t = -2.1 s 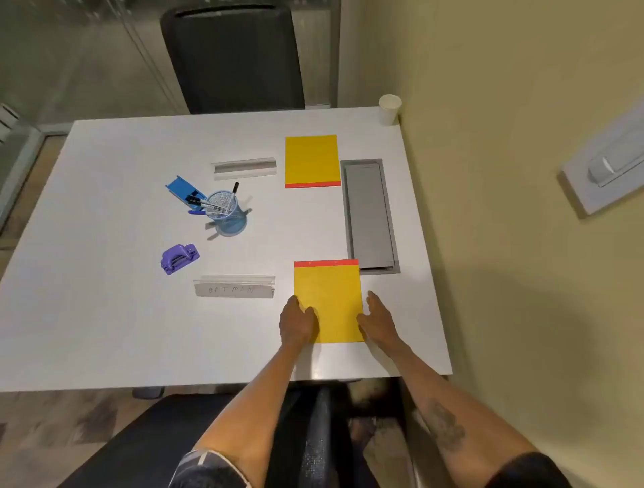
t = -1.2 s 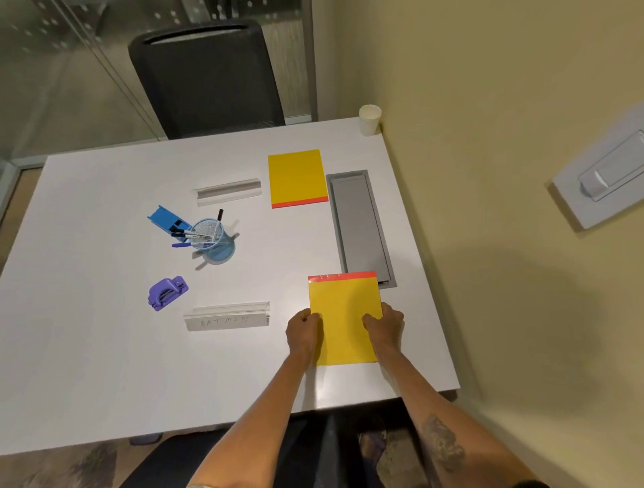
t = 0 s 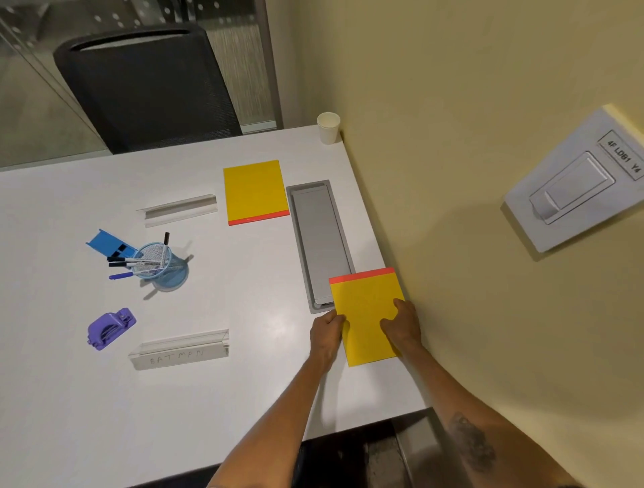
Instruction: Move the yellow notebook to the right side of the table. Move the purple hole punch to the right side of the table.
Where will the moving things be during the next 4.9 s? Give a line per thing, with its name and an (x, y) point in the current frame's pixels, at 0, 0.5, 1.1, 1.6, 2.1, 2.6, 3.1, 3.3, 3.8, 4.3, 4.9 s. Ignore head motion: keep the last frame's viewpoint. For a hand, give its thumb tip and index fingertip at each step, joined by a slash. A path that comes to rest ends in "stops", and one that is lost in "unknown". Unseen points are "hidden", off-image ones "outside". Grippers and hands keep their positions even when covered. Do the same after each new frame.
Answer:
purple hole punch: (111, 328) (111, 328) (111, 328) (111, 328) (111, 328) (111, 328) (111, 328) (111, 328) (106, 328) (97, 333) (149, 319)
left hand: (342, 318)/(348, 313) (348, 324)/(352, 316) (339, 333)/(334, 324) (257, 338)/(256, 344) (121, 354)/(132, 345) (80, 362)/(82, 352) (73, 364)/(76, 348) (82, 359)/(90, 352) (84, 357)/(93, 333) (73, 353)/(76, 341) (133, 337)/(123, 326)
right hand: (384, 321)/(398, 301) (368, 343)/(375, 313) (364, 337)/(369, 310) (289, 320)/(297, 295) (180, 329)/(181, 309) (122, 338)/(126, 319) (115, 330)/(119, 315) (118, 328)/(121, 312) (102, 338)/(91, 326) (96, 331)/(103, 327) (154, 314)/(165, 315)

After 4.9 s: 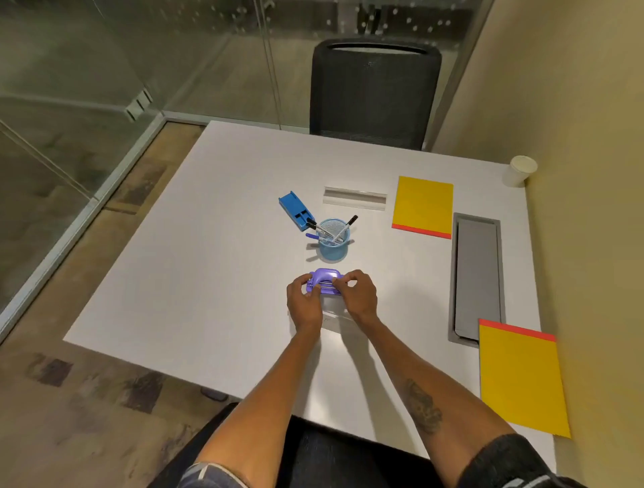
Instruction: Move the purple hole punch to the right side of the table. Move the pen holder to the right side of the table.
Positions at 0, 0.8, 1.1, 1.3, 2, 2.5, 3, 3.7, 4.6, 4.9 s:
purple hole punch: (326, 281) (436, 292) (468, 295) (492, 298) (519, 306) stops
left hand: (317, 290)/(311, 278) (432, 291)/(435, 278) (469, 294)/(462, 275) (491, 297)/(488, 289) (524, 307)/(526, 302) (526, 311)/(529, 306) (521, 308)/(522, 307) (432, 270)/(429, 263) (304, 257)/(312, 266) (299, 246)/(306, 253)
right hand: (336, 279)/(343, 284) (454, 293)/(452, 287) (488, 297)/(485, 292) (511, 300)/(509, 297) (541, 313)/(536, 309) (539, 312)/(535, 309) (551, 311)/(550, 309) (458, 269)/(458, 261) (361, 254)/(357, 249) (355, 251)/(355, 246)

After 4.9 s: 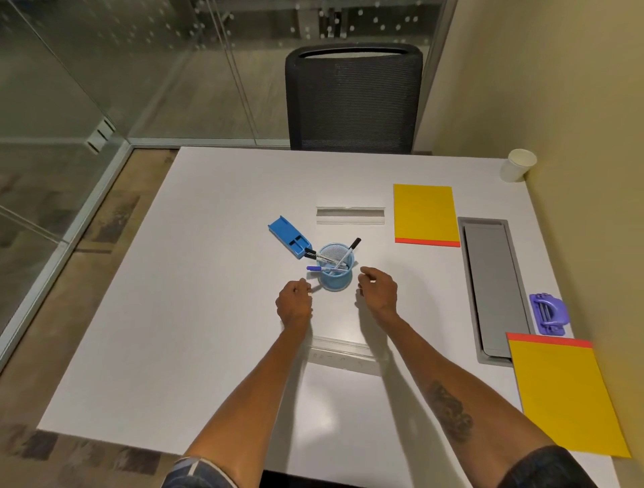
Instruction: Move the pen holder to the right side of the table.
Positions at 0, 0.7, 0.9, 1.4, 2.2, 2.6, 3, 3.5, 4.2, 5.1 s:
blue mesh pen holder with pens: (335, 267) (334, 265) (337, 266) (371, 268) (496, 263) (532, 266) (548, 266) (551, 268) stops
left hand: (301, 282)/(309, 288) (321, 266)/(318, 259) (323, 267)/(319, 259) (357, 275)/(359, 264) (489, 272)/(488, 257) (530, 271)/(526, 256) (549, 274)/(547, 256) (555, 273)/(550, 256) (551, 282)/(538, 262) (473, 287)/(472, 281)
right hand: (364, 279)/(362, 273) (354, 268)/(348, 263) (355, 269)/(350, 263) (396, 275)/(388, 266) (533, 273)/(523, 263) (564, 279)/(560, 266) (583, 269)/(572, 261) (591, 267)/(577, 263) (597, 271)/(587, 265) (526, 293)/(512, 296)

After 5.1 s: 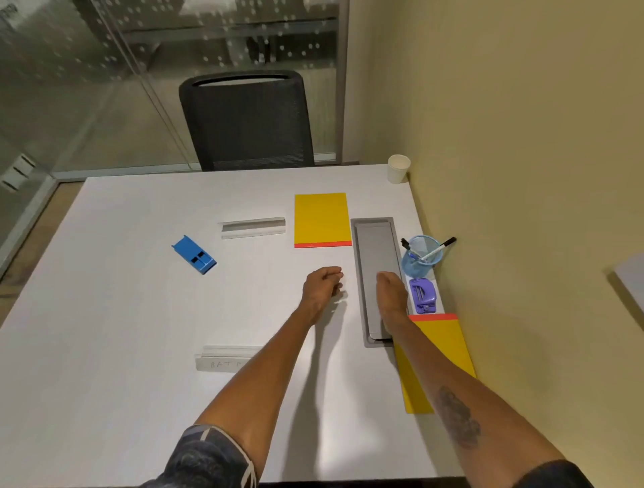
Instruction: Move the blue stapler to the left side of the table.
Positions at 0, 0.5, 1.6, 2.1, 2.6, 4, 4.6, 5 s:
left hand: (339, 278)/(341, 274) (258, 299)/(262, 287) (9, 473)/(16, 418) outside outside outside (84, 178)/(107, 178) (133, 204)/(154, 206)
right hand: (382, 278)/(375, 282) (287, 292)/(296, 282) (50, 449)/(95, 405) outside outside outside/(16, 208) (100, 206)/(118, 215) (144, 233)/(155, 235)

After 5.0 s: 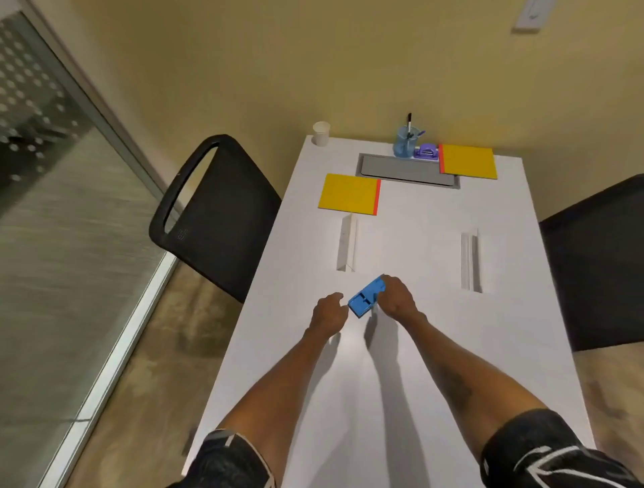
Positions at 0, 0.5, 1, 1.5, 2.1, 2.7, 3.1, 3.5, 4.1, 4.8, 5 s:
blue stapler: (367, 296) (367, 298) (368, 299) (369, 300) (357, 291) (292, 306) (220, 309) (232, 275) (278, 215) (295, 166) (297, 153)
left hand: (344, 307)/(340, 296) (345, 308)/(343, 312) (353, 301)/(352, 305) (355, 299)/(353, 305) (333, 295)/(337, 299) (240, 321)/(246, 319) (141, 332)/(156, 327) (156, 287)/(166, 280) (219, 203)/(224, 205) (254, 138)/(261, 132) (259, 122)/(269, 117)
right hand: (384, 296)/(381, 292) (386, 288)/(382, 284) (381, 282)/(382, 281) (381, 282)/(384, 282) (373, 279)/(376, 278) (293, 314)/(299, 310) (199, 321)/(215, 313) (211, 280)/(226, 277) (265, 205)/(276, 206) (279, 149)/(290, 152) (278, 134)/(284, 137)

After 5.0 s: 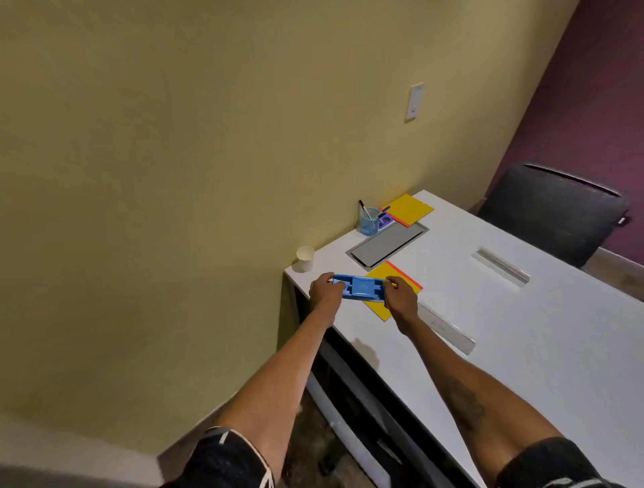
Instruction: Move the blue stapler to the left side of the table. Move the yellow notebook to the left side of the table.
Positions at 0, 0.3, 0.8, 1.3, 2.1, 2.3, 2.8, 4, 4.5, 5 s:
blue stapler: (360, 288) (343, 273) (357, 263) (359, 251) (349, 232) (350, 233) (348, 233) (349, 230) (346, 236) (346, 236)
left hand: (339, 285)/(333, 274) (315, 271)/(319, 259) (333, 249)/(337, 243) (347, 231)/(352, 229) (343, 229)/(346, 229) (341, 228)/(345, 226) (340, 232)/(346, 233) (343, 232)/(348, 229) (361, 256)/(365, 252) (364, 277)/(366, 272)
right hand: (388, 281)/(383, 280) (368, 271)/(364, 271) (372, 264)/(370, 269) (365, 250)/(366, 248) (349, 233)/(353, 233) (349, 236)/(352, 237) (344, 234)/(345, 235) (349, 240)/(360, 240) (376, 264)/(388, 262) (385, 290)/(399, 291)

